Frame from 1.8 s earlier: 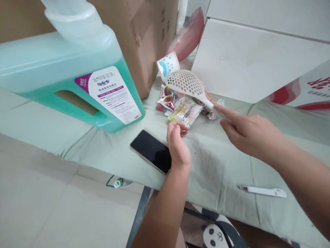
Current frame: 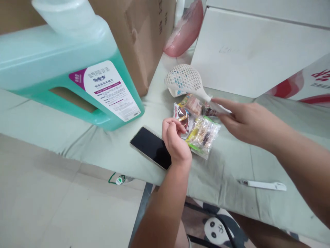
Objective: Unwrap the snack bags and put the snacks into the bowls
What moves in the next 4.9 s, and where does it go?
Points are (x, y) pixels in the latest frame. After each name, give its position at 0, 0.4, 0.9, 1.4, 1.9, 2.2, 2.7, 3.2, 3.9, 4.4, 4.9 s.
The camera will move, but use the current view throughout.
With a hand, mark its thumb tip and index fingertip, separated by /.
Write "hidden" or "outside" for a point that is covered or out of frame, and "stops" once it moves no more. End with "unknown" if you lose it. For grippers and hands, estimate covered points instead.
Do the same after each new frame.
white slotted spoon: (191, 83) (199, 84) (227, 105) (257, 127) (259, 121) (259, 121) (259, 121) (259, 121) (259, 121) (259, 121) (255, 130)
paper cup with blue leaf print: (176, 83) (191, 88) (204, 69) (204, 69) (175, 65) (168, 68) (188, 62) (323, 147) outside (328, 125) (328, 125)
left hand: (173, 122)/(178, 127) (182, 123)/(186, 128) (197, 121)/(199, 126) (204, 120)/(204, 124) (181, 116)/(185, 118) (175, 114)/(184, 113) (174, 112)/(188, 101) (303, 149)/(286, 131) (319, 142)/(319, 141) (314, 145)/(315, 134) (213, 146)/(212, 127)
right hand: (220, 114)/(210, 100) (243, 128)/(229, 110) unknown

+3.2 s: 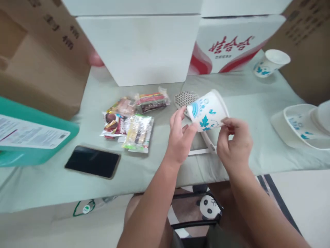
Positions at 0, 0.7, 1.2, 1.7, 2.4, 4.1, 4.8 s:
white slotted spoon: (188, 102) (188, 102) (188, 102) (190, 111) (187, 113) (180, 109) (180, 109)
paper cup with blue leaf print: (208, 112) (234, 96) (234, 87) stops
pink translucent bowl: (95, 58) (95, 58) (95, 58) (95, 58) (95, 58) (87, 40) (77, 45)
left hand: (192, 119)/(184, 108) (229, 105)/(230, 103) (216, 110)/(213, 101) (153, 140)/(146, 124) (145, 132)/(137, 119) (94, 62)/(89, 56) (91, 67)/(91, 71)
right hand: (222, 127)/(223, 120) (240, 117)/(240, 105) (226, 120)/(227, 110) (195, 134)/(193, 126) (193, 136)/(192, 127) (92, 80)/(86, 72) (104, 92)/(87, 73)

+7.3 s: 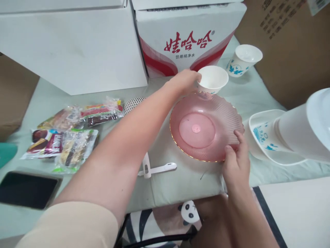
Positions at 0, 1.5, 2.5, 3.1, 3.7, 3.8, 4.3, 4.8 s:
paper cup with blue leaf print: (212, 81) (167, 95) stops
pink translucent bowl: (206, 126) (215, 91) stops
white utility knife: (158, 169) (158, 169) (159, 175) (160, 193) (142, 182) (138, 188) (140, 181) (143, 186)
yellow and green snack bundle: (76, 149) (76, 149) hidden (90, 170) (123, 181) (118, 184) (118, 174) (123, 169)
clear plastic wrap: hidden hidden hidden (86, 173) (122, 183) (117, 186) (116, 176) (123, 171)
left hand: (192, 90)/(198, 85) (130, 160)/(132, 169) unknown
right hand: (225, 147)/(232, 133) (164, 152)/(163, 134) (159, 175)/(152, 166) (159, 204)/(154, 201) (128, 192)/(132, 185) (130, 195)/(125, 187) (131, 191)/(135, 174) (136, 191)/(144, 170)

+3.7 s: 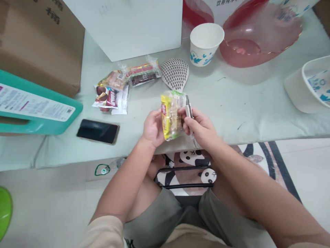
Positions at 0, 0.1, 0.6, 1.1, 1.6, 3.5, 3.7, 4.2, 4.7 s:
white utility knife: (189, 116) (185, 122) (187, 116) (190, 118) (188, 124) (209, 109) (211, 118) stops
yellow and green snack bundle: (173, 115) (170, 116) (168, 110) (168, 111) (171, 111) (163, 111) (179, 121) (180, 129) hidden
clear plastic wrap: (173, 115) (170, 116) (168, 110) (169, 111) (172, 111) (164, 111) (182, 120) (191, 123) hidden
left hand: (170, 108)/(175, 103) (166, 108)/(177, 107) (172, 112)/(150, 90) (175, 118)/(165, 102) (174, 118)/(167, 103) (161, 117)/(151, 91) (178, 124)/(170, 96) (179, 134)/(177, 101) unknown
right hand: (182, 117)/(181, 116) (182, 121)/(175, 118) (182, 119)/(184, 108) (189, 115)/(191, 106) (183, 107)/(185, 125) (209, 110)/(213, 100) (196, 124)/(197, 110) (212, 105)/(209, 111) (204, 114)/(207, 103)

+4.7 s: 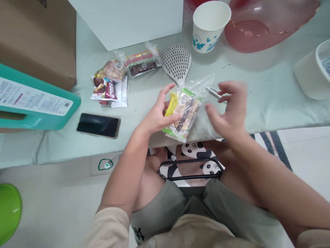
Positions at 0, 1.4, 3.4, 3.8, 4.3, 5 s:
yellow and green snack bundle: hidden (169, 95) (196, 103) (193, 108) (192, 109) (203, 101)
clear plastic wrap: hidden (168, 76) (178, 113) (165, 104) (140, 87) (139, 80)
right hand: (210, 101)/(213, 89) (185, 120)/(177, 116) (203, 100)/(198, 95) (202, 95)/(184, 101) (221, 87)/(184, 100) (212, 95)/(208, 94)

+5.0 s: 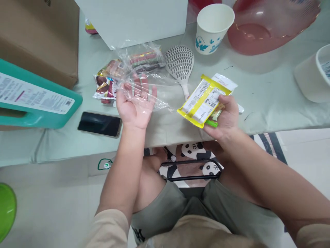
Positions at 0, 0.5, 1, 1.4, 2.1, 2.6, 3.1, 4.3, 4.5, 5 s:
yellow and green snack bundle: (206, 101) (223, 96) (260, 75) (303, 6) (262, 25) stops
clear plastic wrap: (143, 79) (165, 95) (181, 87) (176, 84) (175, 86) (189, 107) (192, 107) (192, 111) (186, 106) (180, 105)
left hand: (125, 76)/(134, 94) (150, 77)/(151, 95) (157, 68)/(156, 80) (158, 68)/(159, 77) (156, 73)/(160, 75) (180, 93)/(181, 98) (159, 75)/(161, 84) (156, 78)/(156, 87) (140, 71)/(145, 82) (138, 73)/(145, 84)
right hand: (216, 95)/(212, 95) (225, 92)/(229, 85) (270, 71)/(270, 67) (299, 2)/outside unknown

